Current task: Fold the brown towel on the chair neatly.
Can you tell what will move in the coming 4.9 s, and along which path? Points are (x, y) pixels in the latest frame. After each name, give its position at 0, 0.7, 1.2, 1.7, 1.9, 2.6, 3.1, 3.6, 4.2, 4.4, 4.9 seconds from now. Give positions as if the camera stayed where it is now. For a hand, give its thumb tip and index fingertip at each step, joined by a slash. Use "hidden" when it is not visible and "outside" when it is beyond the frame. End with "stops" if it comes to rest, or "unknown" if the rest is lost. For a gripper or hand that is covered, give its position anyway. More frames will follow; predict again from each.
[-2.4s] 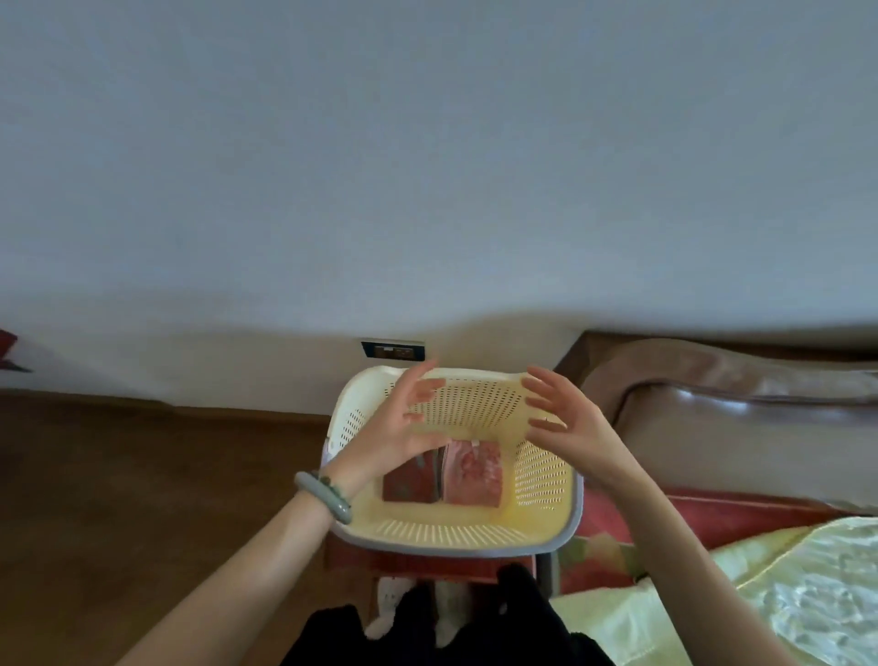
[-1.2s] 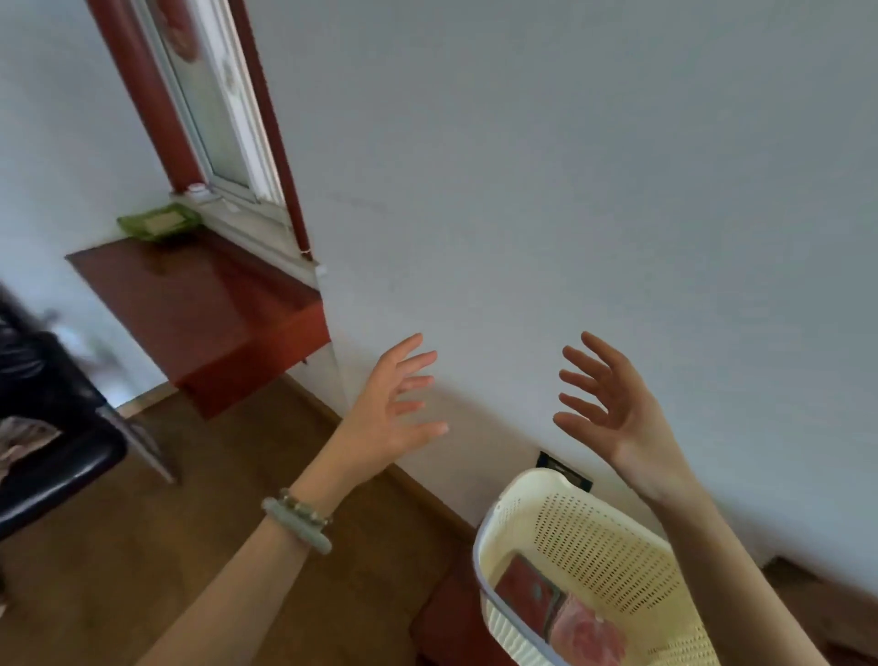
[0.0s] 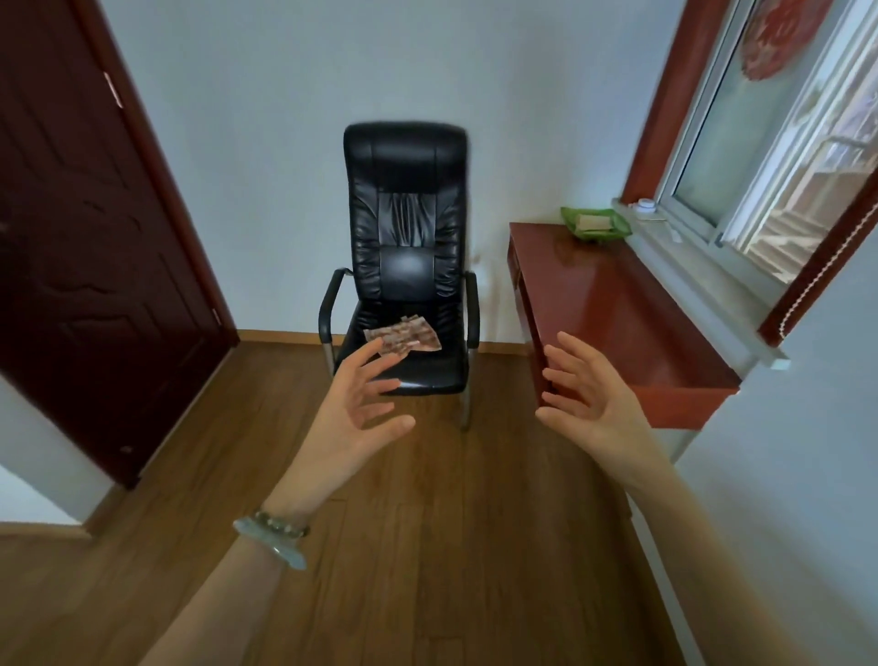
brown checkered towel: (405, 336) (405, 336) (405, 336) (405, 336) (405, 336) (399, 338) (400, 337) (398, 295) (397, 241) (399, 242) (405, 243)
left hand: (420, 419)/(387, 339) (387, 289)/(368, 254) (375, 262)/(365, 240) (370, 259)/(366, 245) (373, 281)/(372, 272) (395, 355)/(394, 351) (381, 355)/(384, 351) (368, 286)/(369, 281) (356, 197)/(360, 191) (360, 194)/(363, 191) (367, 220)/(370, 216)
right hand: (532, 412)/(551, 339) (455, 276)/(461, 236) (428, 250)/(427, 224) (412, 253)/(416, 240) (416, 269)/(418, 259) (425, 350)/(425, 341) (431, 338)/(430, 341) (425, 277)/(422, 273) (430, 195)/(425, 196) (433, 194)/(430, 194) (437, 218)/(433, 217)

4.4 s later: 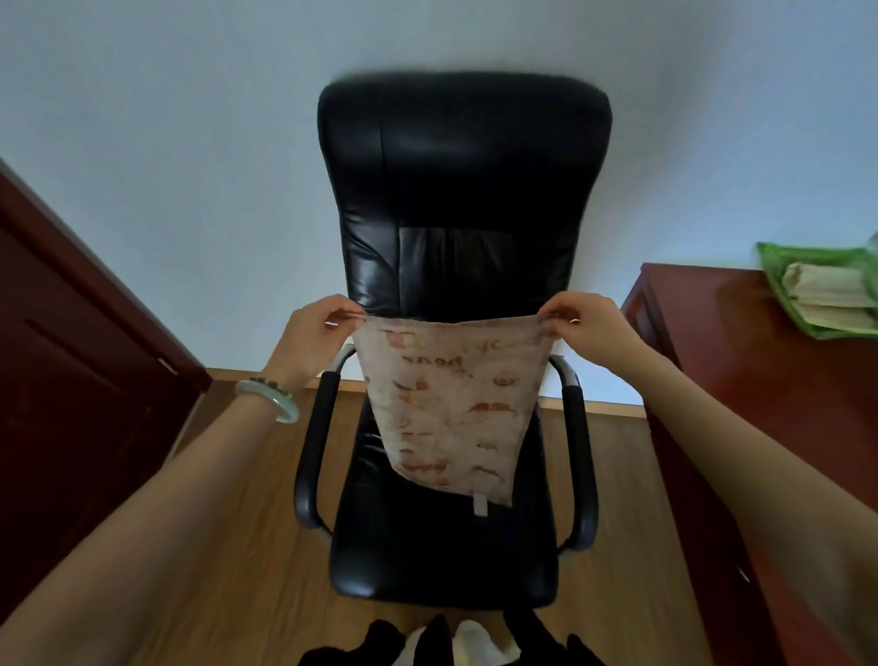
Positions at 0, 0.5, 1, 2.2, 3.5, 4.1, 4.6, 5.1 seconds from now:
brown checkered towel: (453, 402) (462, 388) (450, 508) (451, 522) (449, 512) (451, 575) (452, 559) (452, 558)
left hand: (358, 321)/(365, 319) (378, 372)/(385, 367) (373, 557)/(378, 551) (398, 461)/(396, 462) (380, 585)/(388, 568) (384, 637)/(389, 634) (391, 536)/(391, 533) (397, 528)/(387, 514)
right hand: (548, 320)/(537, 318) (550, 369)/(541, 367) (537, 554)/(528, 550) (496, 459)/(495, 457) (522, 571)/(516, 560) (527, 621)/(524, 620) (509, 529)/(512, 531) (501, 525)/(507, 508)

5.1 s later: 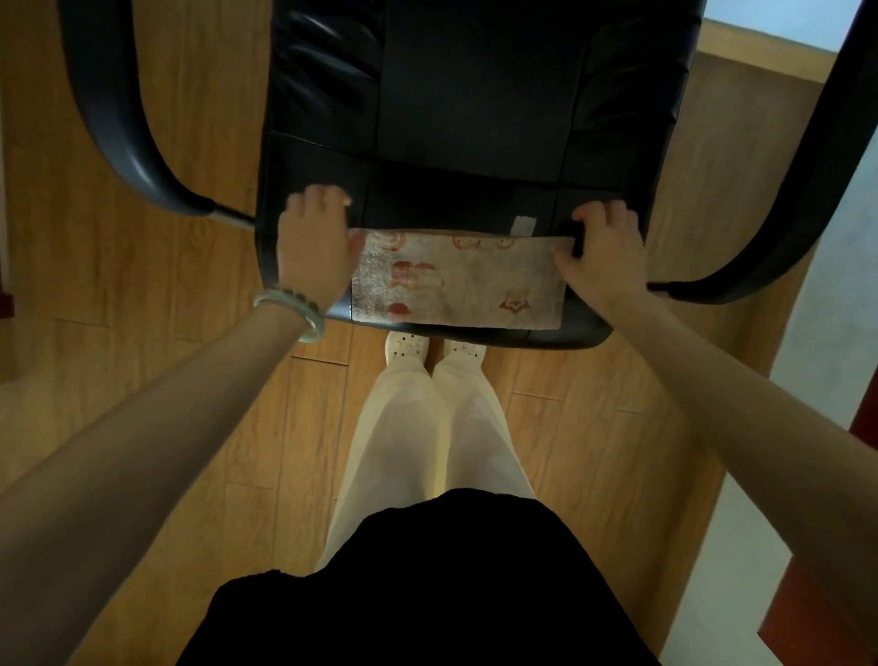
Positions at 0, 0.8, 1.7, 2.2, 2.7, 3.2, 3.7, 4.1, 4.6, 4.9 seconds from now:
brown checkered towel: (461, 279) (464, 279) (461, 279) (428, 270) (471, 276) (478, 275) (475, 277) (474, 276) (476, 277) (487, 279)
left hand: (366, 228)/(346, 200) (401, 314)/(416, 259) (389, 269)/(360, 262) (351, 257)/(353, 241) (459, 265)/(451, 244) (532, 275)/(509, 255) (433, 323)/(432, 238) (452, 313)/(424, 229) (449, 269)/(428, 255) (479, 272)/(486, 257)
right hand: (559, 242)/(578, 214) (538, 322)/(531, 264) (459, 313)/(468, 239) (421, 304)/(430, 226) (514, 312)/(543, 247) (538, 303)/(550, 252) (499, 322)/(504, 262) (504, 308)/(520, 255) (515, 279)/(532, 268) (515, 278)/(526, 270)

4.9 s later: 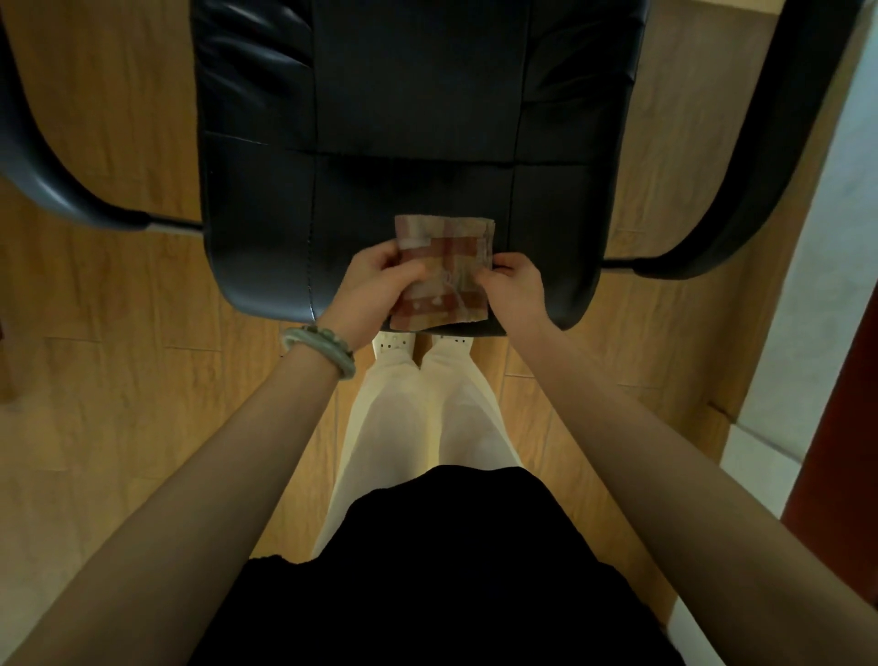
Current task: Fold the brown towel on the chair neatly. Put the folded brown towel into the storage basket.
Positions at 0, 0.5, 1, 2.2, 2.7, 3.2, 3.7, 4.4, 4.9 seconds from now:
brown checkered towel: (443, 271) (477, 229) hidden hidden outside outside outside outside outside
left hand: (429, 265)/(435, 248) (435, 203)/(482, 149) unknown
right hand: (474, 266)/(488, 255) (546, 216)/(470, 218) unknown

